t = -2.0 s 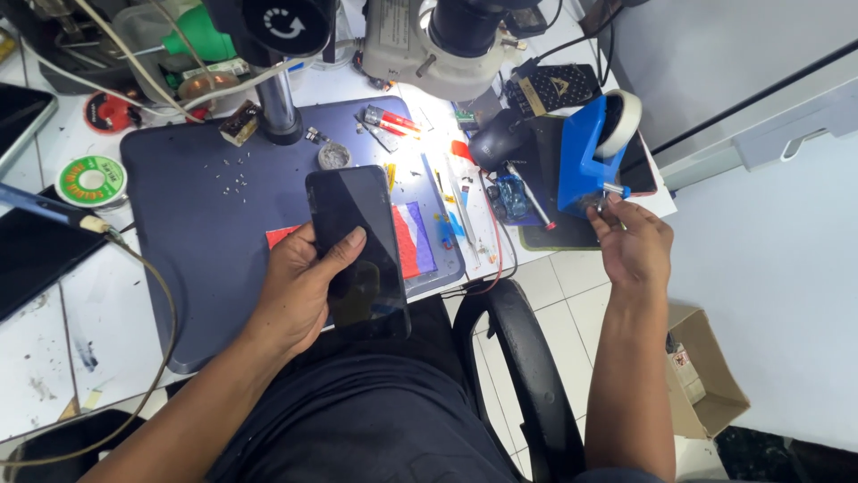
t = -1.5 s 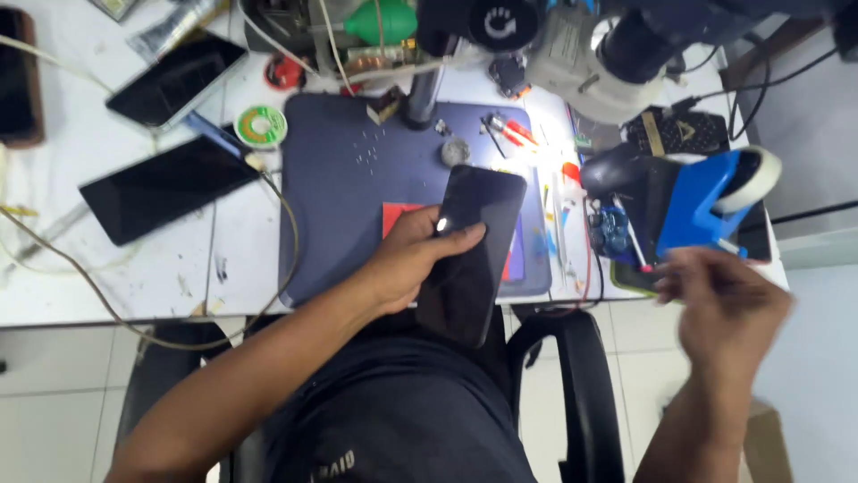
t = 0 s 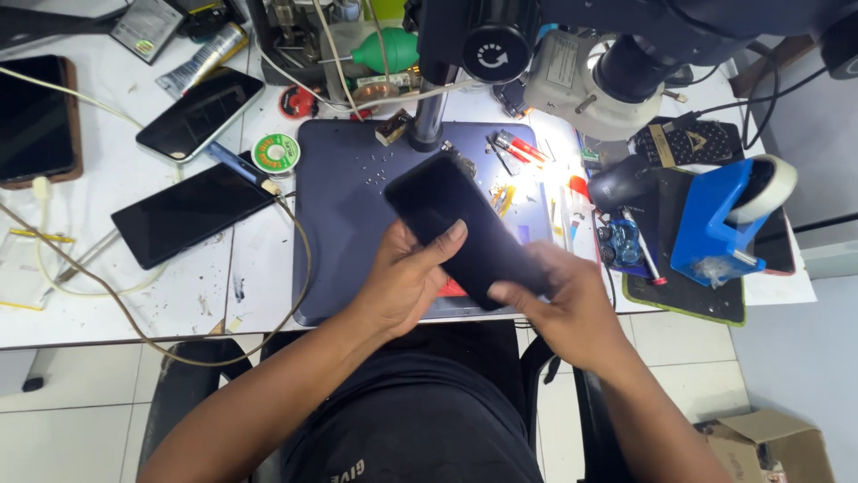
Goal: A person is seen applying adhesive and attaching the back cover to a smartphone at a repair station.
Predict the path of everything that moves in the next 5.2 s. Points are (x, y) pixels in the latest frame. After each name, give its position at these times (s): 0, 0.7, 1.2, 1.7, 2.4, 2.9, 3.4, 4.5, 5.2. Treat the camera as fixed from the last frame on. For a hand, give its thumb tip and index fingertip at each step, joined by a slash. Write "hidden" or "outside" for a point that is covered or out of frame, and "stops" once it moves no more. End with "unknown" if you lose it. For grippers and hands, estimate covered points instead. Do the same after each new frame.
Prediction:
black smartphone: (465, 231) (478, 265) (476, 270) (463, 277) (477, 296) (486, 274) (510, 248) (483, 261) (480, 265)
clear tape strip: hidden (476, 276) (476, 279) (460, 274) (476, 296) (490, 274) hidden hidden hidden
left hand: (467, 231)/(464, 201) (457, 268)/(462, 254) (459, 273)/(466, 264) (457, 280)/(458, 270) (460, 299)/(455, 285) (466, 278)/(461, 265) (493, 263)/(477, 233) (489, 262)/(485, 249) (486, 269)/(485, 246)
right hand: (502, 281)/(509, 257) (506, 270)/(505, 256) (500, 275)/(486, 267) (469, 265)/(479, 275) (469, 274)/(474, 269) (533, 305)/(530, 244) (824, 263)/(784, 279) (767, 267)/(755, 277) (739, 300)/(745, 307)

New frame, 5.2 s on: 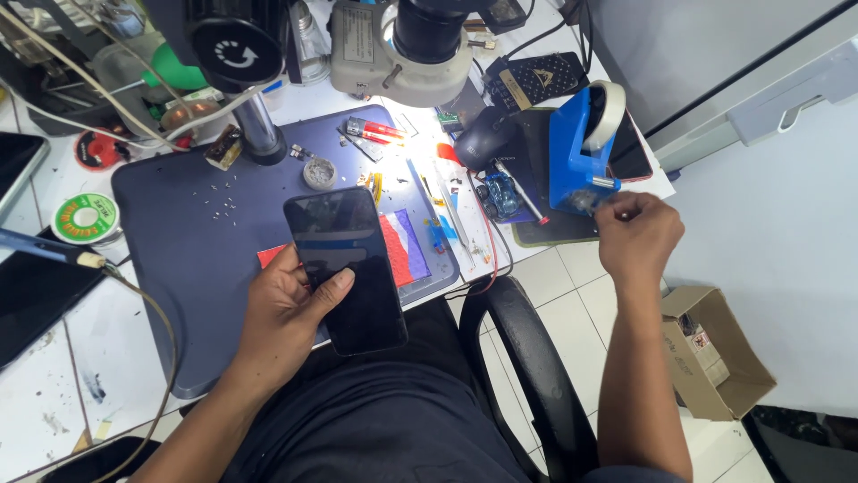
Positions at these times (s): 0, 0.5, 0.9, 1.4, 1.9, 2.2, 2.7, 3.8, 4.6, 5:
black smartphone: (346, 270) (334, 293) (335, 287) (338, 283) (303, 258) (313, 272) (318, 271) (336, 306) (330, 304) (301, 295)
clear tape strip: (606, 208) (442, 252) (380, 272) (375, 278) (358, 275) (344, 263) (326, 269) (339, 299) (334, 303) (316, 290)
left hand: (351, 273)/(346, 248) (334, 273)/(342, 244) (336, 269)/(334, 246) (341, 273)/(330, 249) (321, 265)/(312, 247) (301, 299)/(280, 272) (313, 276)/(311, 267) (321, 333)/(317, 324) (320, 314)/(311, 306) (289, 311)/(273, 290)
right hand: (606, 214)/(611, 219) (436, 274)/(437, 248) (381, 287)/(398, 278) (371, 286)/(394, 272) (362, 282)/(360, 260) (364, 268)/(352, 258) (351, 280)/(341, 252) (340, 286)/(361, 273) (360, 303)/(339, 296) (352, 284)/(337, 278)

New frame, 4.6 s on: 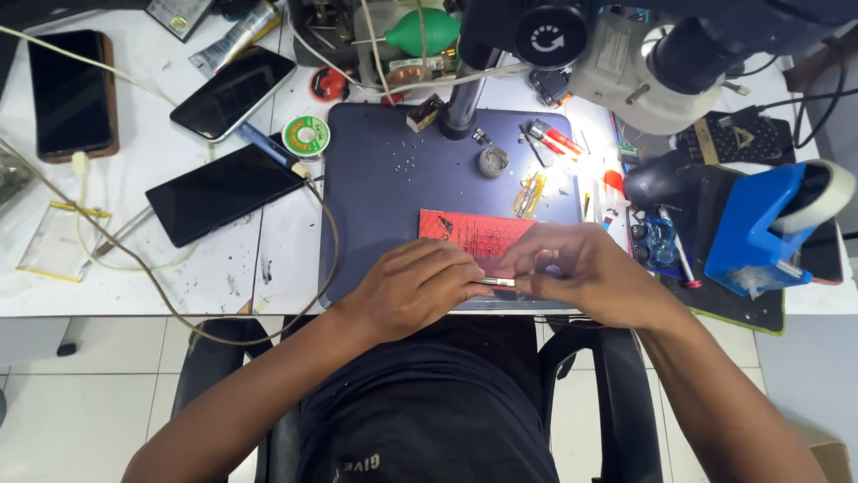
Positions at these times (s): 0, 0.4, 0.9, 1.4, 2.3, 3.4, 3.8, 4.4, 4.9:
black smartphone: (493, 282) (471, 264) (479, 260) (484, 261) (473, 270) (529, 247) (524, 233) (513, 234) (508, 234)
clear tape strip: (497, 282) (485, 265) hidden hidden hidden hidden hidden hidden hidden
clear tape strip: hidden hidden hidden hidden hidden hidden hidden (799, 276) (762, 285)
left hand: (486, 287)/(480, 277) (459, 273)/(455, 250) (455, 272)/(458, 253) (457, 267)/(466, 258) (449, 286)/(449, 279) (535, 289)/(523, 247) (553, 270)/(534, 210) (542, 272)/(520, 210) (544, 272)/(526, 236)
right hand: (516, 291)/(500, 278) (514, 272)/(503, 262) (532, 267)/(522, 255) (525, 276)/(521, 268) (499, 294)/(481, 286) (734, 272)/(725, 269) (786, 251)/(773, 257) (821, 265)/outside (771, 287)/(806, 301)

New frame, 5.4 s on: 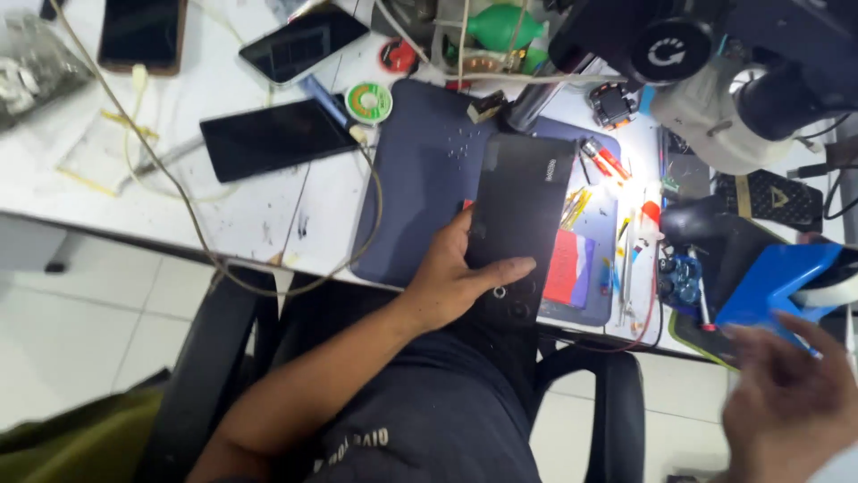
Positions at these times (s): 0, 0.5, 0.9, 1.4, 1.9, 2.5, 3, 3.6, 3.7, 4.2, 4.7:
black smartphone: (516, 231) (479, 229) (472, 234) (473, 238) (477, 229) (472, 233) (503, 256) (493, 243) (492, 243) (483, 234) (492, 241)
clear tape strip: (671, 324) (534, 304) (528, 290) (529, 283) (543, 284) (551, 308) (526, 303) (532, 296) (545, 300) (536, 304) (536, 331)
left hand: (525, 270)/(519, 217) (516, 260)/(501, 238) (515, 264)/(497, 245) (518, 272)/(501, 248) (513, 258)/(492, 242) (512, 258)/(488, 245) (536, 288)/(478, 198) (530, 285)/(459, 194) (524, 277)/(455, 191) (513, 255)/(446, 183) (523, 261)/(482, 188)
right hand: (725, 315)/(742, 308) (525, 299)/(525, 293) (532, 291)/(522, 296) (530, 287)/(522, 286) (560, 272)/(550, 264) (562, 304)/(565, 268) (546, 307)/(543, 263) (538, 294)/(538, 295) (558, 285)/(557, 288) (532, 291)/(531, 300) (537, 317)/(534, 295)

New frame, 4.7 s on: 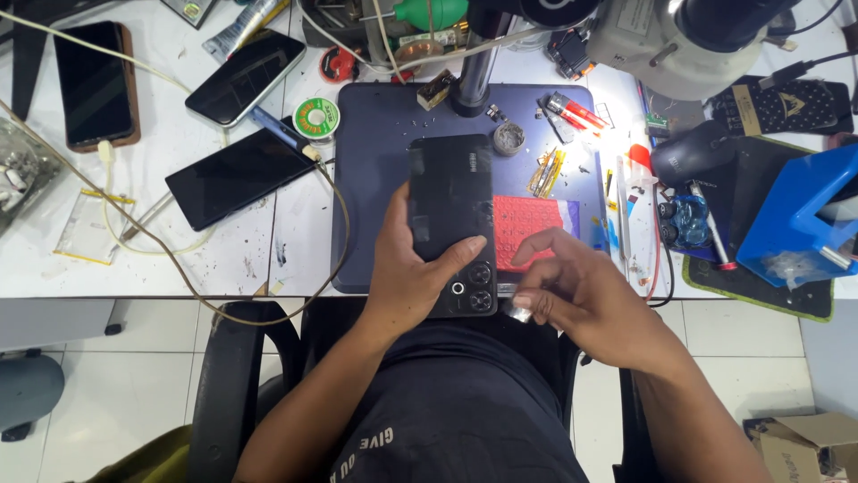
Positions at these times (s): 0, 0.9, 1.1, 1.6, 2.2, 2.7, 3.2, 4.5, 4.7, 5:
black smartphone: (453, 225) (467, 227) (464, 226) (440, 205) (476, 234) (509, 231) (513, 233) (515, 236) (513, 234) (504, 235)
clear tape strip: (516, 309) (498, 288) (503, 288) (508, 268) (525, 237) (529, 234) (533, 234) stops
left hand: (485, 240)/(436, 171) (485, 246)/(444, 172) (485, 242)/(446, 173) (472, 224)/(429, 177) (468, 248)/(462, 213) (520, 235)/(515, 226) (520, 233)/(516, 228) (521, 237)/(512, 228) (518, 240)/(512, 225) (493, 251)/(483, 238)
right hand: (515, 294)/(510, 272) (499, 300)/(509, 268) (503, 305)/(512, 264) (493, 286)/(501, 272) (532, 239)/(530, 223) (540, 232)/(540, 220) (541, 234)/(549, 222) (543, 238)/(525, 229) (548, 234)/(536, 232) (521, 238)/(531, 236)

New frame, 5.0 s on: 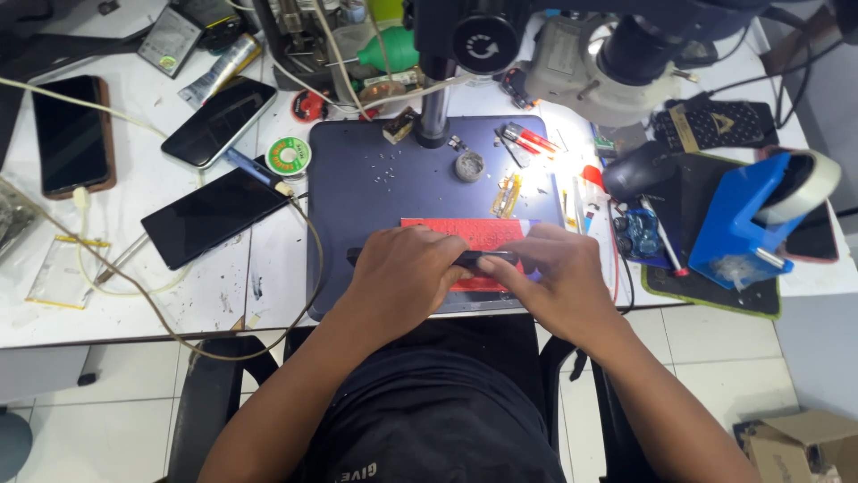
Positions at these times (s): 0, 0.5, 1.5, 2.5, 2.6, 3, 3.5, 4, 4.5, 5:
black smartphone: (464, 258) (464, 257) (466, 257) (477, 251) (447, 251) (460, 275) (457, 277) (458, 285) (367, 278) (336, 270)
clear tape strip: hidden hidden hidden hidden hidden (765, 255) (750, 267) (771, 299) (552, 226) (606, 184)
left hand: (456, 273)/(446, 262) (457, 267)/(446, 264) (449, 265)/(444, 258) (470, 253)/(458, 233) (443, 252)/(422, 229) (455, 239)/(465, 228) (455, 239)/(463, 223) (454, 240)/(472, 227) (332, 236)/(373, 223) (297, 221)/(378, 212)
right hand: (477, 259)/(488, 257) (479, 258)/(494, 255) (499, 250)/(512, 260) (639, 238)/(623, 241) (776, 232)/(763, 236) (779, 234)/(769, 245) (763, 264)/(758, 277) (779, 273)/(774, 280) (538, 234)/(538, 218) (614, 183)/(610, 171)

